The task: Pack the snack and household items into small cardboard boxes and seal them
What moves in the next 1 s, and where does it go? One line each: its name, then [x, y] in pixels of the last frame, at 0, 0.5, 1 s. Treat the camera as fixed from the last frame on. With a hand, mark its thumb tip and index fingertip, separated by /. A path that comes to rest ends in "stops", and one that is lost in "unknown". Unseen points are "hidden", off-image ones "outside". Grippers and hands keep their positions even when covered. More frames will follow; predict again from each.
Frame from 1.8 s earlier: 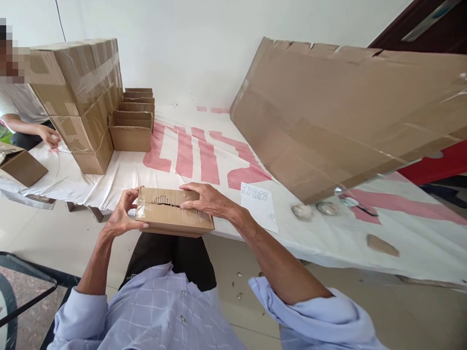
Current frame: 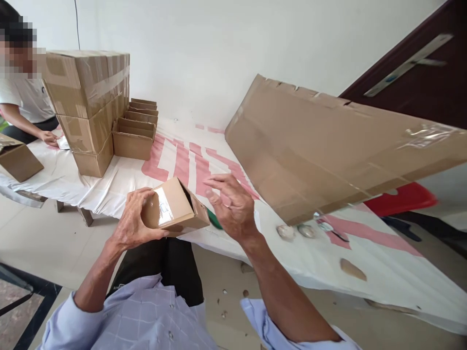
left hand: [169, 234]/[158, 195] [180, 231]/[168, 194] [176, 231]/[169, 195]
right hand: [204, 191]/[194, 185] [174, 200]/[173, 206] [175, 201]/[175, 208]

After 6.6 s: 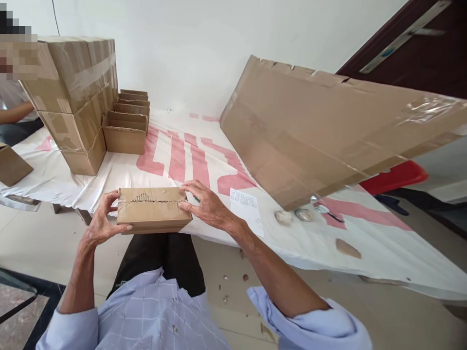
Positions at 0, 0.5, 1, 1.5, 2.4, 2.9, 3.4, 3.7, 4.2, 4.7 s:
left hand: [132, 225]/[120, 197] [134, 229]/[123, 199] [134, 228]/[125, 202] [136, 232]/[125, 200] [135, 225]/[131, 191] [130, 216]/[129, 184] [134, 217]/[130, 181] [134, 224]/[130, 183] [136, 229]/[132, 184] [141, 230]/[134, 184]
right hand: [181, 204]/[177, 195] [175, 202]/[173, 194] [168, 206]/[165, 193] [170, 197]/[162, 197] [190, 188]/[190, 189] [192, 174]/[191, 182] [176, 195]/[178, 196] [181, 207]/[183, 206] [183, 238]/[183, 244] [175, 208]/[177, 214]

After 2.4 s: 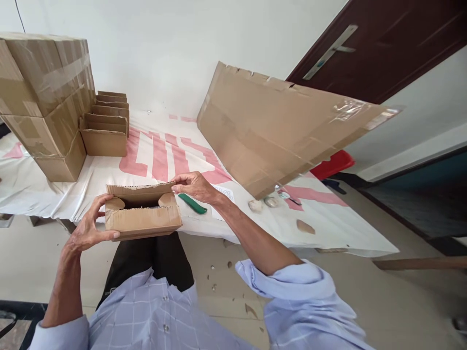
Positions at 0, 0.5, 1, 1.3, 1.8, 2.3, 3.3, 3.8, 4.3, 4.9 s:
small cardboard box: [143, 212] [141, 208] [143, 209] [144, 209] [144, 214] [145, 214] [146, 189] stops
blue snack packet: hidden hidden hidden hidden [145, 216] [142, 216] [160, 173] [164, 168] [161, 167] [163, 150]
left hand: [120, 231]/[114, 197] [115, 222]/[112, 189] [119, 223]/[112, 187] [119, 230]/[112, 189] [121, 236]/[115, 190] [127, 236]/[117, 190] [126, 199]/[119, 166] [135, 177]/[134, 166] [141, 160]/[134, 165] [136, 143]/[123, 165]
right hand: [171, 189]/[171, 190] [172, 176]/[172, 183] [159, 197]/[161, 198] [164, 208]/[166, 207] [169, 239]/[169, 244] [159, 210]/[162, 215] [178, 160]/[173, 163] [188, 154]/[188, 155] [194, 165]/[180, 164] [207, 147]/[193, 156]

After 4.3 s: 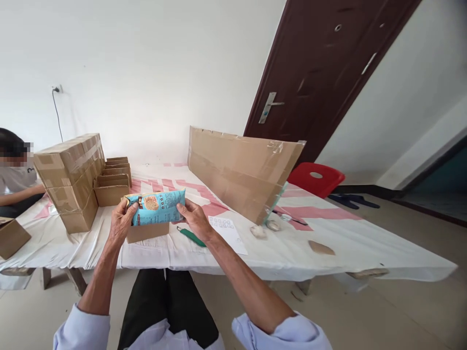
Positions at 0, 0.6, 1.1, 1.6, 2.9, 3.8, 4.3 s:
small cardboard box: [147, 227] [147, 227] [147, 227] [147, 227] hidden [144, 218] hidden
blue snack packet: [155, 207] [154, 196] [149, 190] [146, 204] [111, 198] [119, 203] hidden
left hand: [140, 203]/[137, 208] [135, 193]/[129, 208] [129, 184]/[123, 200] [133, 197]/[125, 210] [107, 201]/[102, 200] [110, 214]/[106, 212] [130, 223]/[127, 228]
right hand: [176, 203]/[171, 203] [178, 191]/[176, 197] [169, 186]/[170, 191] [157, 197]/[166, 204] unknown

